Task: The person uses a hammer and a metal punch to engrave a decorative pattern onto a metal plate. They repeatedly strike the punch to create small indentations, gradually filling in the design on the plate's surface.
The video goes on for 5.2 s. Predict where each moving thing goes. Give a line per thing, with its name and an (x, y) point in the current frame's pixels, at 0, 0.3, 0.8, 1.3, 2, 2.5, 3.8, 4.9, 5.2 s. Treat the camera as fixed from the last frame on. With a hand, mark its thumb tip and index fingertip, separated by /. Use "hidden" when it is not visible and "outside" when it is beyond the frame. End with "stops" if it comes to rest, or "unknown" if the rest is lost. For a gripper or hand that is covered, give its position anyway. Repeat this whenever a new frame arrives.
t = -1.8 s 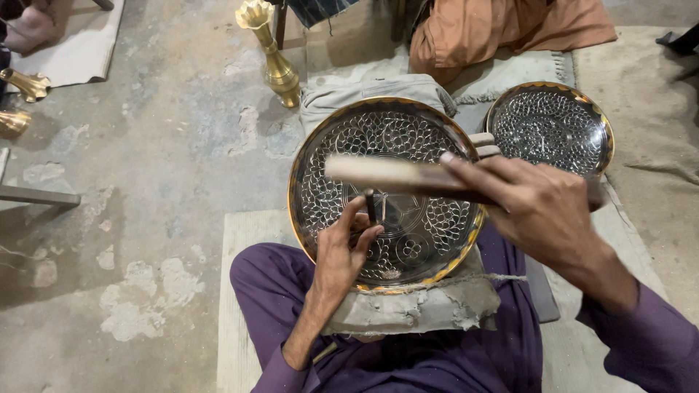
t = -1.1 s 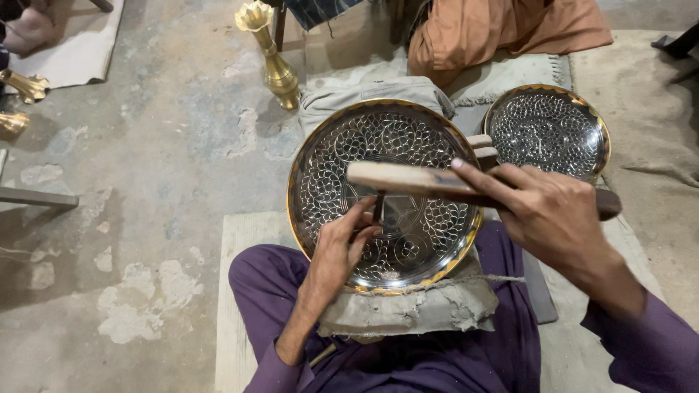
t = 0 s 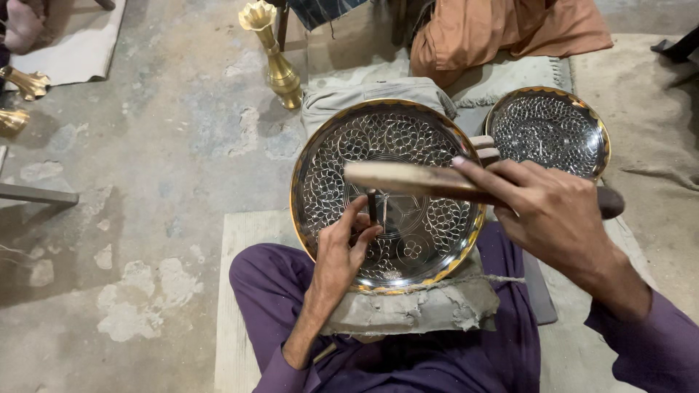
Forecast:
wooden stick hammer: (481, 187) (481, 184) (473, 168) (482, 137) (483, 195) (486, 223) (480, 234) (497, 194) (460, 175)
small dark metal punch: (372, 207) (373, 209) (323, 211) (355, 208) (407, 215) (412, 225) (407, 224) (371, 205) (370, 205)
left hand: (376, 228)/(369, 195) (377, 228)/(369, 197) (338, 226)/(321, 202) (366, 228)/(355, 196) (395, 235)/(414, 201) (392, 237)/(420, 210) (391, 239)/(413, 212) (384, 226)/(371, 194) (385, 227)/(366, 196)
right hand: (487, 204)/(464, 168) (487, 201)/(459, 162) (484, 215)/(500, 190) (475, 189)/(495, 165) (487, 252)/(506, 213) (491, 253)/(507, 216) (497, 261)/(502, 221) (494, 262)/(511, 211) (482, 227)/(490, 177)

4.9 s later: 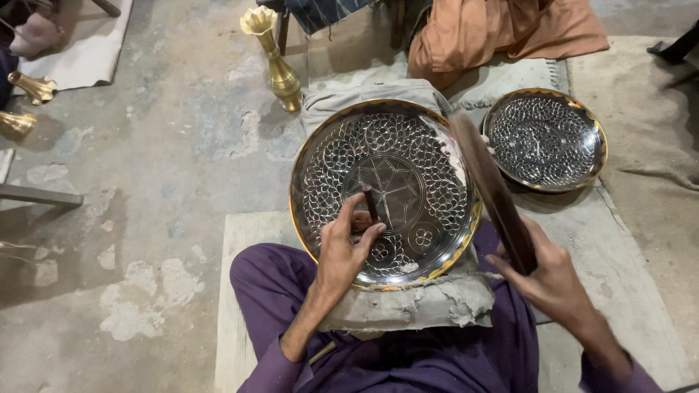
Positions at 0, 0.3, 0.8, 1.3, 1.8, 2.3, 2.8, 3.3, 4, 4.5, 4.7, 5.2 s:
wooden stick hammer: (495, 194) (458, 175) (446, 179) (445, 176) (486, 209) (533, 268) (495, 193) (453, 197) (411, 148) (442, 191) (447, 201) (466, 233)
small dark metal punch: (370, 205) (369, 205) (372, 208) (391, 205) (407, 219) (422, 245) (403, 210) (396, 210) (371, 208) (393, 211) (399, 216) (414, 231)
left hand: (383, 226)/(370, 195) (384, 227)/(365, 196) (384, 226)/(367, 197) (388, 227)/(388, 194) (397, 236)/(414, 204) (403, 248)/(428, 233) (391, 233)/(404, 197) (388, 230)/(397, 194) (381, 228)/(366, 197) (386, 232)/(390, 197) (393, 236)/(402, 201) (390, 245)/(417, 221)
right hand: (492, 262)/(509, 210) (479, 226)/(486, 177) (472, 197)/(441, 156) (488, 205)/(470, 161) (502, 247)/(503, 215) (496, 255)/(506, 240) (508, 244)/(523, 202) (493, 226)/(484, 181) (468, 189)/(437, 146) (491, 215)/(474, 174) (495, 237)/(489, 197) (500, 262)/(500, 231)

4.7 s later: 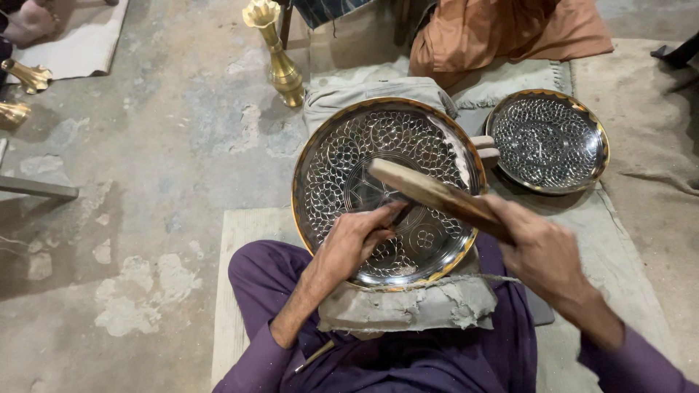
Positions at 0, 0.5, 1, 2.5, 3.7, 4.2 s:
wooden stick hammer: (448, 201) (466, 233) (499, 223) (434, 178) (499, 190) (515, 297)
small dark metal punch: (401, 215) (415, 230) (405, 214) (374, 208) (399, 216) (414, 238)
left hand: (393, 235)/(404, 200) (390, 244)/(418, 221) (392, 235)/(406, 200) (373, 225)/(370, 194) (387, 238)/(398, 203) (391, 246)/(419, 230)
right hand: (495, 238)/(491, 198) (499, 263)/(501, 232) (514, 255)/(523, 226) (477, 192)/(442, 155) (487, 253)/(499, 201) (470, 337)/(503, 306)

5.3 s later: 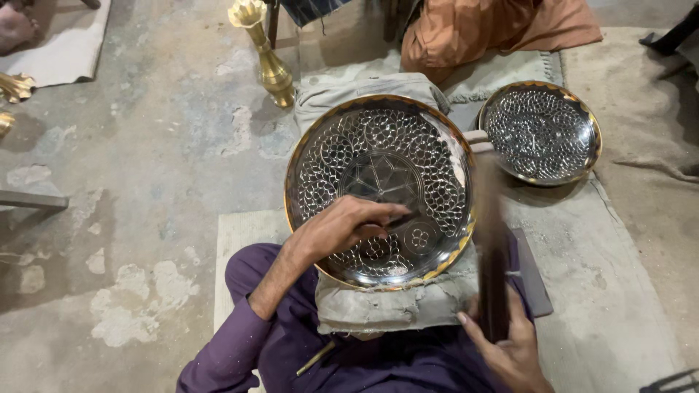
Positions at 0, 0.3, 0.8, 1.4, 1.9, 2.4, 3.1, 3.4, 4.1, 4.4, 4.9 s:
wooden stick hammer: (491, 251) (483, 246) (492, 263) (460, 223) (453, 212) (433, 197) (366, 162) (361, 178) (437, 177) (471, 187) (507, 243)
small dark metal punch: (402, 221) (402, 224) (402, 226) (397, 218) (396, 215) (380, 209) (350, 213) (345, 215) (371, 210) (383, 215) (402, 234)
left hand: (382, 236)/(409, 207) (388, 236)/(412, 211) (385, 239)/(410, 212) (381, 237)/(401, 206) (381, 235)/(395, 200) (373, 232)/(373, 198) (364, 230)/(344, 202) (363, 228)/(339, 204) (371, 234)/(365, 203) (376, 239)/(378, 205) (376, 246)/(410, 220)
right hand: (464, 317)/(488, 280) (474, 319)/(505, 271) (474, 316)/(510, 269) (478, 292)/(490, 244) (474, 273)/(482, 223) (475, 247)/(468, 200) (429, 221)/(421, 176) (416, 223)/(411, 182) (483, 237)/(493, 201) (498, 266)/(515, 223) (491, 316)/(514, 282)

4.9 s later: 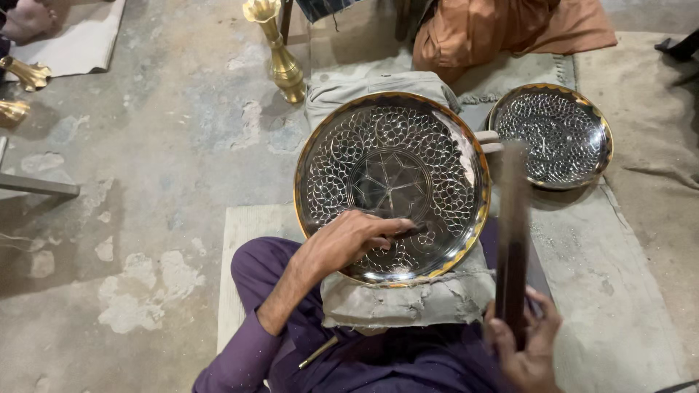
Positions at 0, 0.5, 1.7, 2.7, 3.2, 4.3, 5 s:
wooden stick hammer: (512, 246) (490, 270) (475, 170) (454, 138) (450, 134) (401, 164) (442, 172)
small dark metal punch: (407, 233) (395, 213) (391, 207) (379, 207) (370, 205) (342, 221) (346, 223)
left hand: (381, 243)/(416, 219) (383, 231)/(397, 200) (379, 230)/(389, 193) (373, 228)/(373, 197) (367, 226)/(364, 193) (363, 230)/(334, 208) (366, 232)/(346, 207)
right hand: (493, 318)/(519, 285) (498, 337)/(524, 312) (485, 247)/(485, 178) (477, 213)/(461, 147) (476, 192)/(466, 142) (434, 162)/(387, 136) (443, 168)/(393, 149)

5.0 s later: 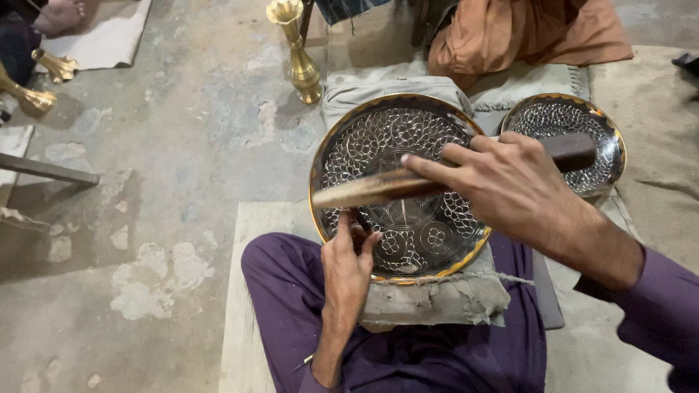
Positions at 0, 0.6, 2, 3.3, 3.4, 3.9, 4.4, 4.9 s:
wooden stick hammer: (453, 175) (488, 189) (492, 214) (480, 302) (501, 301) (478, 216) (475, 203) (470, 196)
small dark metal punch: (356, 222) (398, 216) (400, 218) (420, 245) (394, 218) (387, 209) (383, 213) (378, 211)
left hand: (375, 232)/(357, 207) (392, 240)/(394, 207) (392, 240)/(399, 207) (393, 246)/(420, 232) (388, 236)/(405, 208) (382, 233)/(383, 200) (381, 237)/(377, 203) (379, 237)/(371, 206)
right hand: (454, 171)/(406, 151) (505, 245)/(505, 184) (502, 276)/(517, 221) (474, 353)/(504, 315) (486, 352)/(516, 313) (509, 265)/(513, 214) (490, 227)/(475, 172) (488, 215)/(458, 167)

